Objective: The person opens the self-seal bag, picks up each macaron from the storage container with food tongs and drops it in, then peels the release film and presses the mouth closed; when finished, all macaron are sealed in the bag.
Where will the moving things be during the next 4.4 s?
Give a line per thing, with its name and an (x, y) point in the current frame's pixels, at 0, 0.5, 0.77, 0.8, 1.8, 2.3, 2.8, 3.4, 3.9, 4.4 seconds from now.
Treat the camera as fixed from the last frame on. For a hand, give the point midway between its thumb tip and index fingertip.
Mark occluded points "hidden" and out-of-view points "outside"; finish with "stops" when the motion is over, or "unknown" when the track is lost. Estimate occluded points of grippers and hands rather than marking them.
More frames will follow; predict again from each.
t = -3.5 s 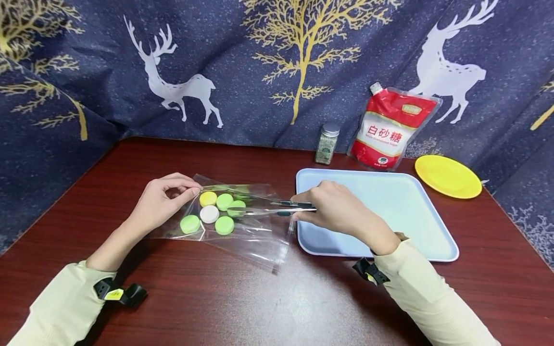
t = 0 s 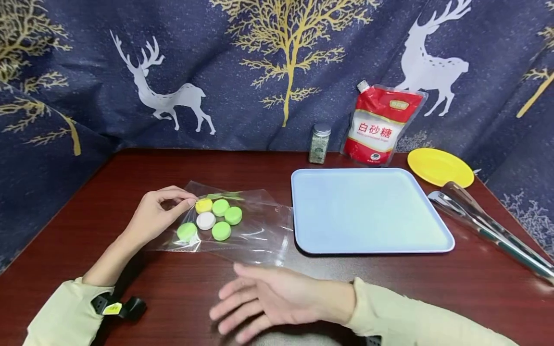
clear self-seal bag of macarons: (229, 226) (228, 224) (228, 224) (226, 225) (228, 231) (242, 188) (244, 202) (241, 203) (245, 216) (246, 217)
left hand: (193, 202) (195, 206) (194, 205) (193, 203) (225, 188) (172, 170) (194, 158) (196, 153) (231, 168) (239, 187)
right hand: (228, 282) (233, 251) (234, 252) (235, 253) (251, 265) (310, 190) (295, 172) (303, 149) (243, 165) (239, 180)

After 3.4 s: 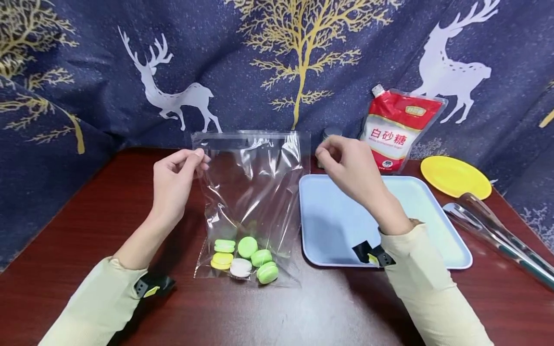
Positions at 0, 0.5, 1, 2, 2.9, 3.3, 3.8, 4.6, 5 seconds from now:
clear self-seal bag of macarons: (249, 210) (254, 225) (256, 227) (264, 231) (260, 232) stops
left hand: (204, 156) (240, 173) (249, 194) (256, 216) stops
right hand: (316, 155) (253, 171) (249, 188) (265, 213) (269, 216) (260, 211) stops

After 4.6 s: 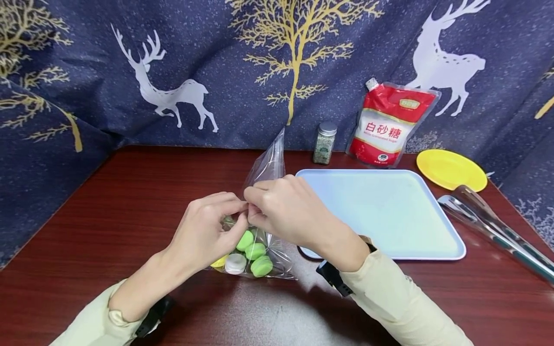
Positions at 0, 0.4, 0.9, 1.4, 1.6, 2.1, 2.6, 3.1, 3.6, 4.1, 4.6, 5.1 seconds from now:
clear self-seal bag of macarons: (252, 226) (251, 226) (253, 223) (251, 221) (251, 221) (250, 221) (250, 220) (249, 218) (248, 216) (247, 213) stops
thin release film strip: hidden hidden hidden hidden hidden hidden hidden (254, 180) (251, 186) (256, 169) (276, 152) (288, 148)
left hand: (245, 215) (244, 211) (249, 209) (246, 202) (246, 201) (245, 198) (245, 196) (245, 195) (239, 187) (225, 173) (213, 164) (210, 162)
right hand: (257, 207) (254, 204) (248, 199) (244, 193) (246, 193) (246, 185) (251, 179) (261, 171) (263, 170) (287, 155) (308, 141) (322, 136)

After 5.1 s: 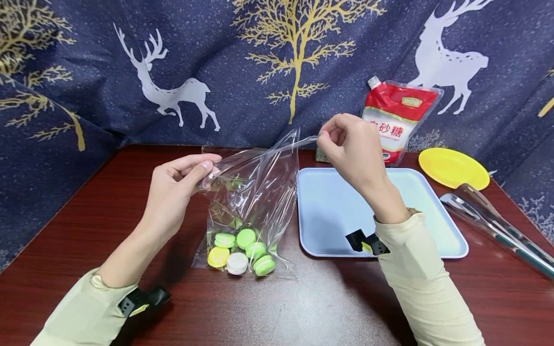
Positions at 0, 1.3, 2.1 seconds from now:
thin release film strip: (290, 146) (305, 141) (334, 134)
right hand: (325, 134) (344, 126) (383, 117)

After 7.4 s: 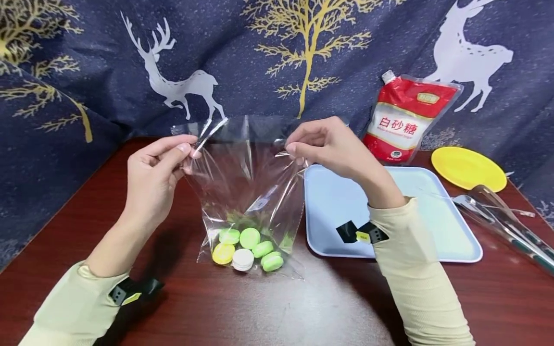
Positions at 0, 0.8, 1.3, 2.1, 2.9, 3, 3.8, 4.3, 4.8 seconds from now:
clear self-seal bag of macarons: (249, 195) (246, 181) (247, 183) (248, 190) stops
left hand: (189, 141) (165, 134) (166, 132) (160, 147) (157, 149) (158, 149) (158, 155) (160, 154) (149, 142)
right hand: (288, 150) (310, 142) (312, 130) (321, 134) (320, 139) (320, 140) (318, 146) (318, 147) (322, 142)

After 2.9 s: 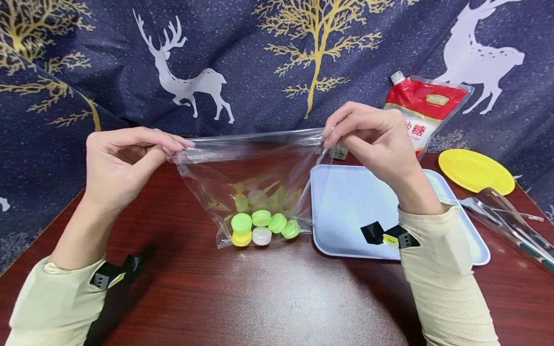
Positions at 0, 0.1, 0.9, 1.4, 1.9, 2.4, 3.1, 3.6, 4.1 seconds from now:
left hand: (171, 146) (172, 146) (172, 151) (174, 151) (163, 139) (201, 154) (198, 151) (227, 150) unknown
right hand: (332, 138) (332, 140) (330, 146) (330, 146) (334, 141) (330, 141) (322, 145) (290, 146) (267, 151)

